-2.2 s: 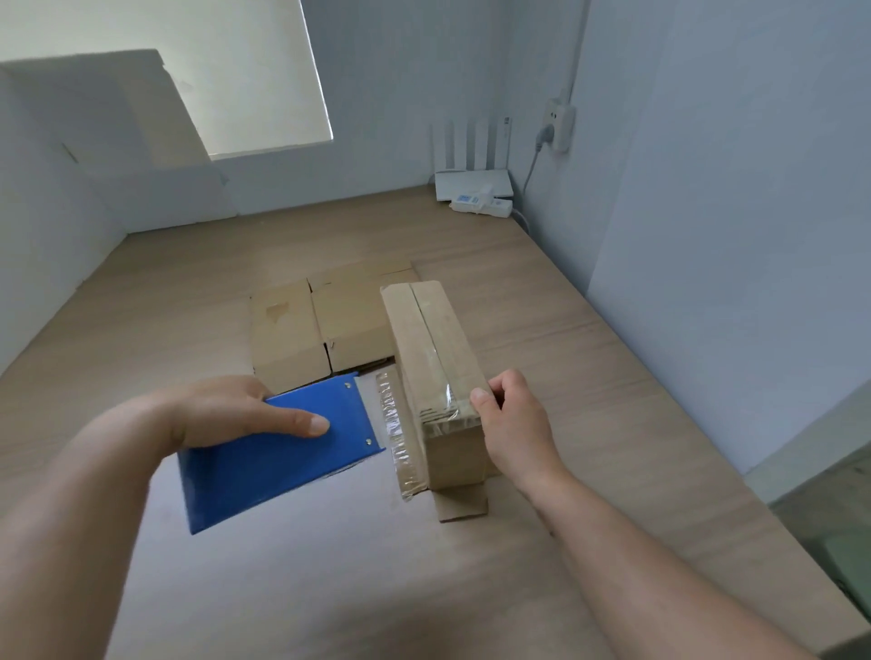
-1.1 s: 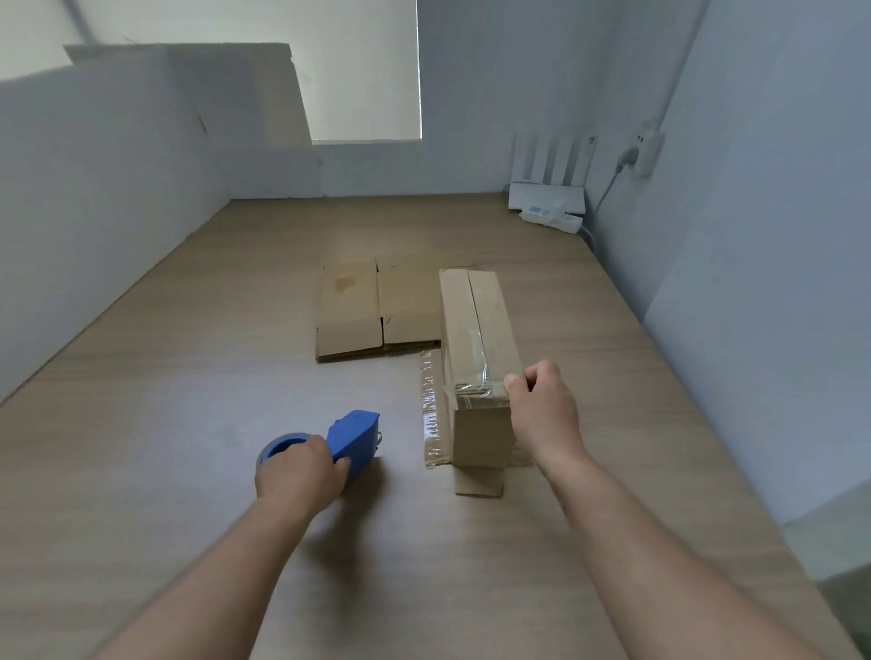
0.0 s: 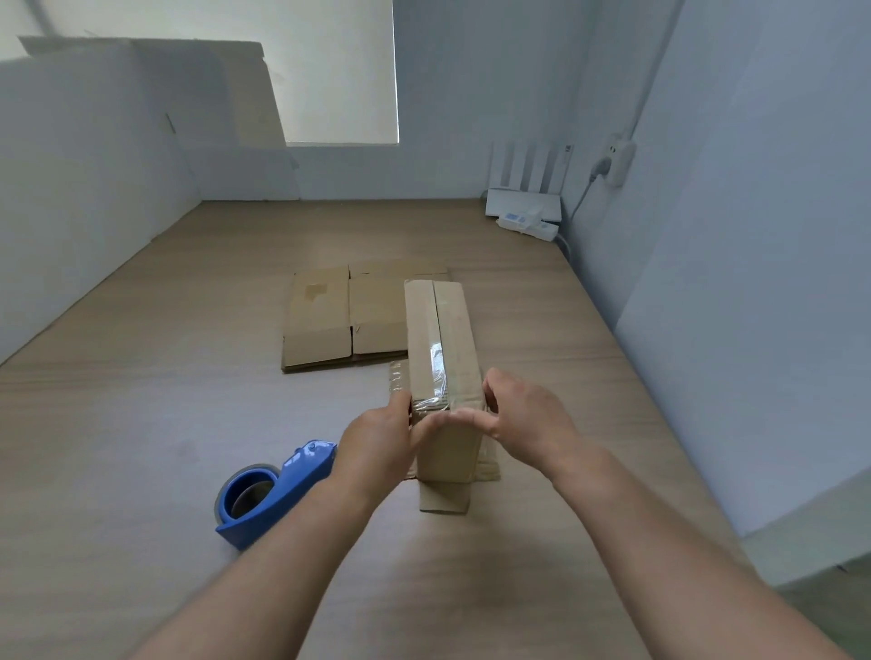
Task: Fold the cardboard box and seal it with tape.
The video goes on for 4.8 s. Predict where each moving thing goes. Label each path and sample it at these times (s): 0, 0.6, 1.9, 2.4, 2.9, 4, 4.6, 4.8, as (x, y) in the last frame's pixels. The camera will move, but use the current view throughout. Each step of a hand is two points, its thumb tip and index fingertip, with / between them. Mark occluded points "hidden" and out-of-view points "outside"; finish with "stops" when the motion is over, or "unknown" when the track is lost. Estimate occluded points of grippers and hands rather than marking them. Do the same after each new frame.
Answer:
blue tape dispenser: (275, 498) (275, 498) (275, 498) (275, 498) (275, 498) (284, 479) (289, 456) (328, 399)
narrow cardboard box: (444, 388) (448, 379) (461, 373) (487, 440) (534, 424) (443, 395) stops
left hand: (442, 410)/(408, 413) (412, 394)/(408, 410) (427, 441)/(437, 383) (404, 342)/(370, 303) (457, 387)/(430, 384) (320, 462)/(283, 462) (311, 468)/(283, 471) (337, 425)/(326, 405)
right hand: (447, 408)/(493, 398) (479, 400)/(491, 418) (422, 379)/(500, 335) (564, 432)/(518, 356) (551, 370)/(540, 398) (489, 349)/(506, 333) (503, 341)/(508, 331) (493, 330)/(497, 312)

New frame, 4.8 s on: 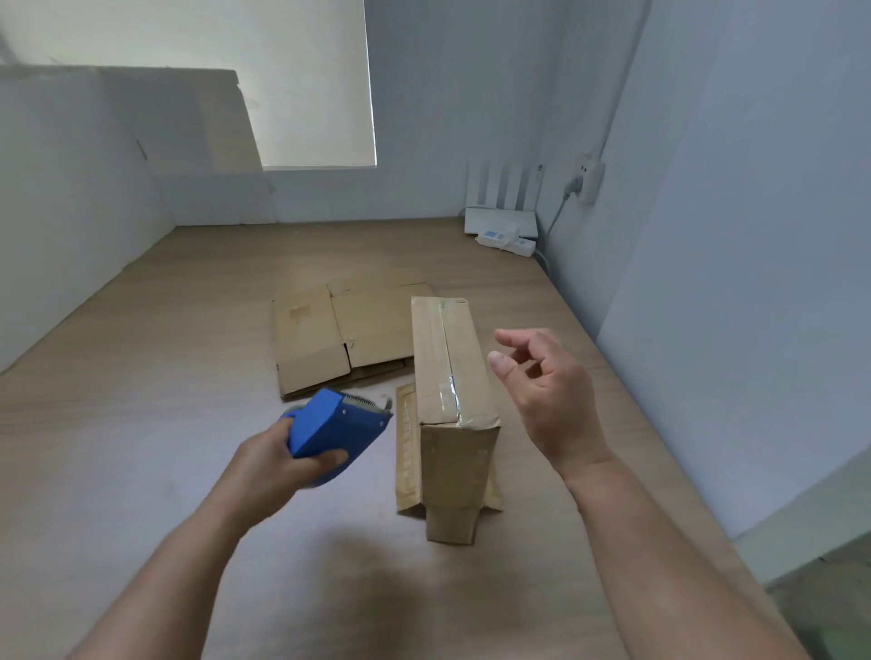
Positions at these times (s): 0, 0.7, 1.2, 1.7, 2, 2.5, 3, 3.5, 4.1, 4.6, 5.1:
blue tape dispenser: (335, 431) (362, 410) (396, 400) (402, 410) (384, 428) (360, 424) (338, 440) (280, 494) (153, 528) (201, 481) (284, 460)
left hand: (337, 455)/(324, 435) (359, 440)/(357, 389) (381, 431)/(379, 386) (382, 436)/(382, 400) (377, 456)/(365, 421) (368, 447)/(359, 410) (352, 448)/(351, 414) (322, 486)/(325, 443) (260, 470)/(260, 452) (314, 446)/(280, 441) (353, 443)/(311, 443)
right hand: (491, 352)/(494, 334) (474, 358)/(490, 399) (444, 387)/(422, 375) (456, 359)/(453, 360) (440, 379)/(443, 394) (431, 367)/(430, 381) (428, 369)/(429, 382) (409, 393)/(409, 407) (513, 406)/(513, 427) (502, 423)/(497, 447) (483, 443)/(486, 462)

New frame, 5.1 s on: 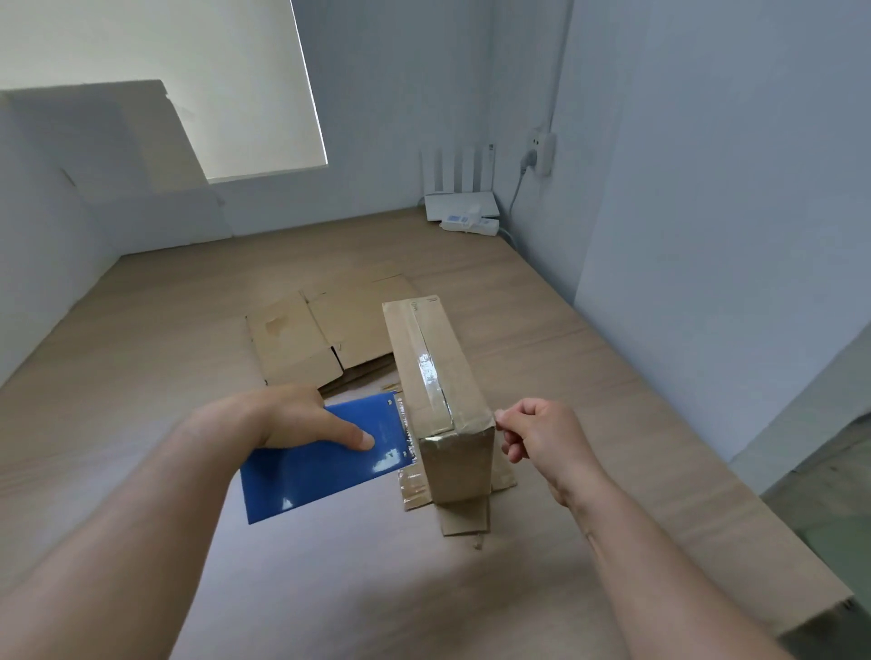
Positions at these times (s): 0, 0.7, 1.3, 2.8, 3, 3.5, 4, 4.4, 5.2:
blue tape dispenser: (327, 459) (350, 453) (321, 467) (343, 540) stops
narrow cardboard box: (445, 412) (441, 411) (431, 413) (439, 408) (443, 406) (443, 402) (443, 399) (435, 396) (435, 388)
left hand: (373, 438)/(329, 446) (386, 435)/(338, 442) (351, 457)/(320, 475) (426, 406)/(430, 407) (461, 408)/(427, 402) (411, 427)/(420, 412) (420, 419)/(413, 439) (399, 423)/(403, 431) (416, 408)/(396, 423)
right hand: (497, 415)/(505, 432) (477, 395)/(479, 416) (475, 394)/(479, 418) (482, 380)/(483, 418) (463, 390)/(486, 422) (483, 403)/(497, 417) (488, 404)/(497, 407) (481, 407)/(485, 410) (471, 398)/(488, 399)

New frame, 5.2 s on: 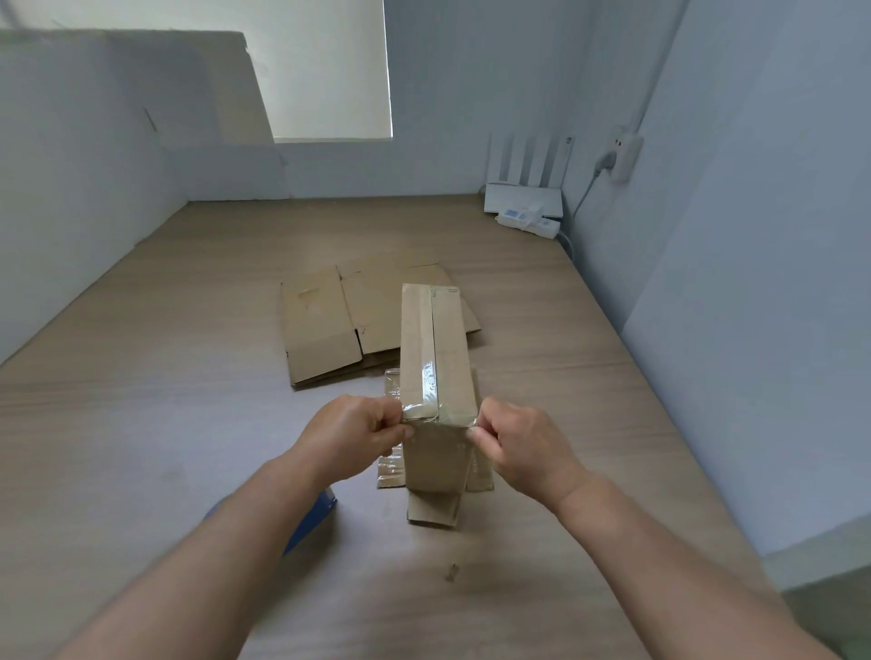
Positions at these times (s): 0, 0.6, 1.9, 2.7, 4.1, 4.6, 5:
narrow cardboard box: (437, 406) (428, 412) (418, 447) (479, 582) hidden hidden hidden
left hand: (409, 424)/(385, 436) (398, 350)/(397, 341) (390, 402)/(395, 420) (429, 605)/(438, 594) unknown
right hand: (468, 428)/(487, 433) (461, 334)/(446, 390) (431, 414)/(437, 432) (562, 594)/(550, 599) unknown

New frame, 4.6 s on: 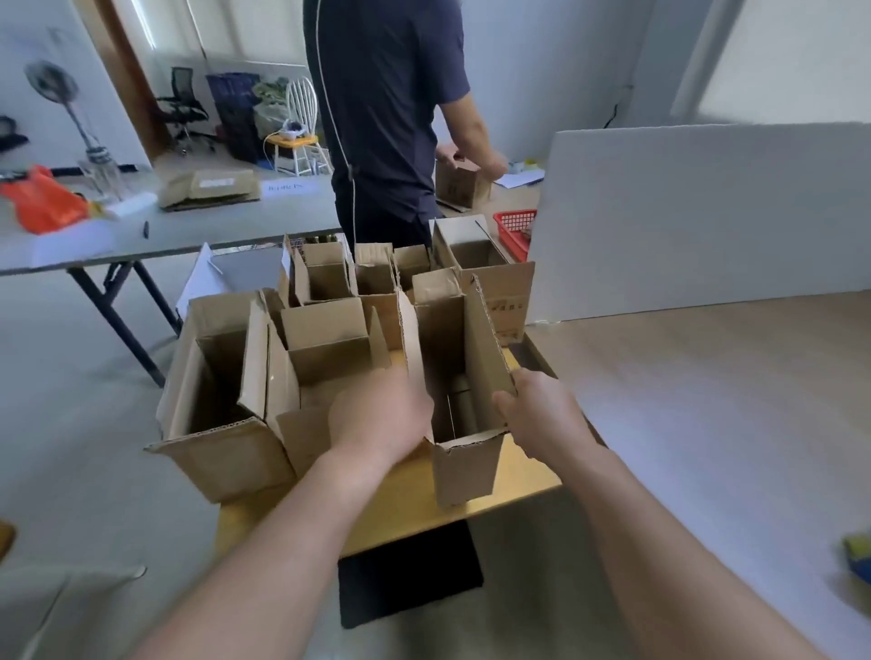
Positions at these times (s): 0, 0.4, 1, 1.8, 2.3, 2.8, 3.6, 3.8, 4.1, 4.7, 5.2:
narrow cardboard box: (456, 388) (448, 352) (420, 345) (425, 343) hidden hidden hidden hidden hidden hidden hidden
left hand: (418, 380)/(403, 393) (417, 341)/(407, 353) (380, 331)/(363, 337) (643, 390)/(637, 364) outside outside outside outside outside outside outside
right hand: (502, 388)/(505, 394) (477, 349)/(479, 351) (438, 334)/(450, 353) (674, 405)/(672, 397) outside outside outside outside outside outside unknown

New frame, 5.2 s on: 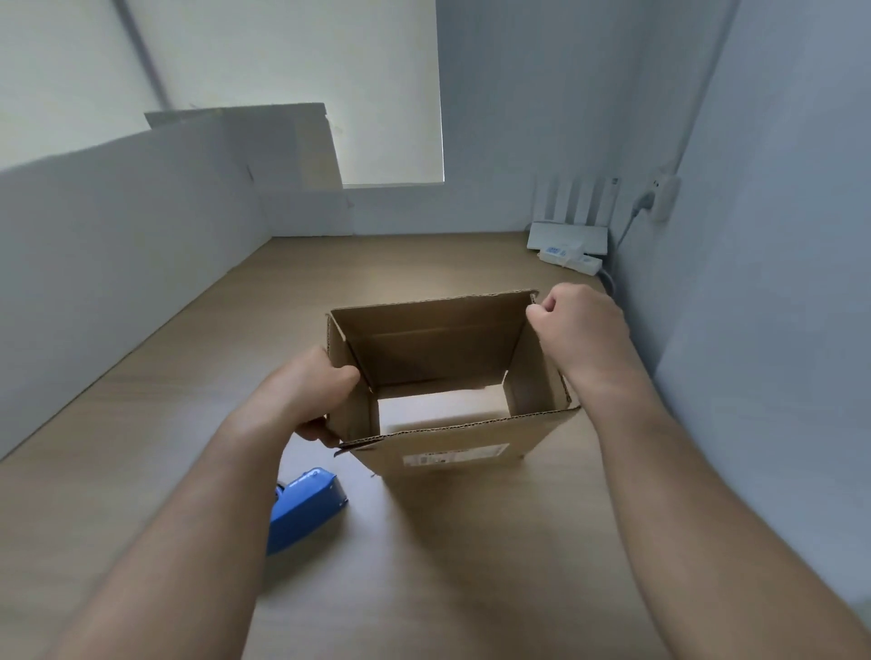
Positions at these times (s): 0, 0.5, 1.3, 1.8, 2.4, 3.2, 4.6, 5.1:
wide cardboard box with white label: (446, 385) (439, 379) (453, 372) (451, 382) (457, 430) (435, 425) (464, 422) (463, 435)
left hand: (345, 369)/(346, 384) (367, 351)/(372, 360) (398, 336)/(383, 344) (374, 313)/(379, 337) (372, 363)/(375, 380) (346, 363)/(349, 376) (380, 350)/(383, 367) (370, 375)/(372, 394)
right hand: (537, 296)/(545, 312) (485, 338)/(500, 314) (497, 336)/(531, 267) (518, 322)/(509, 312) (532, 366)/(532, 352) (507, 362)/(506, 349) (538, 354)/(542, 342) (542, 379)/(544, 362)

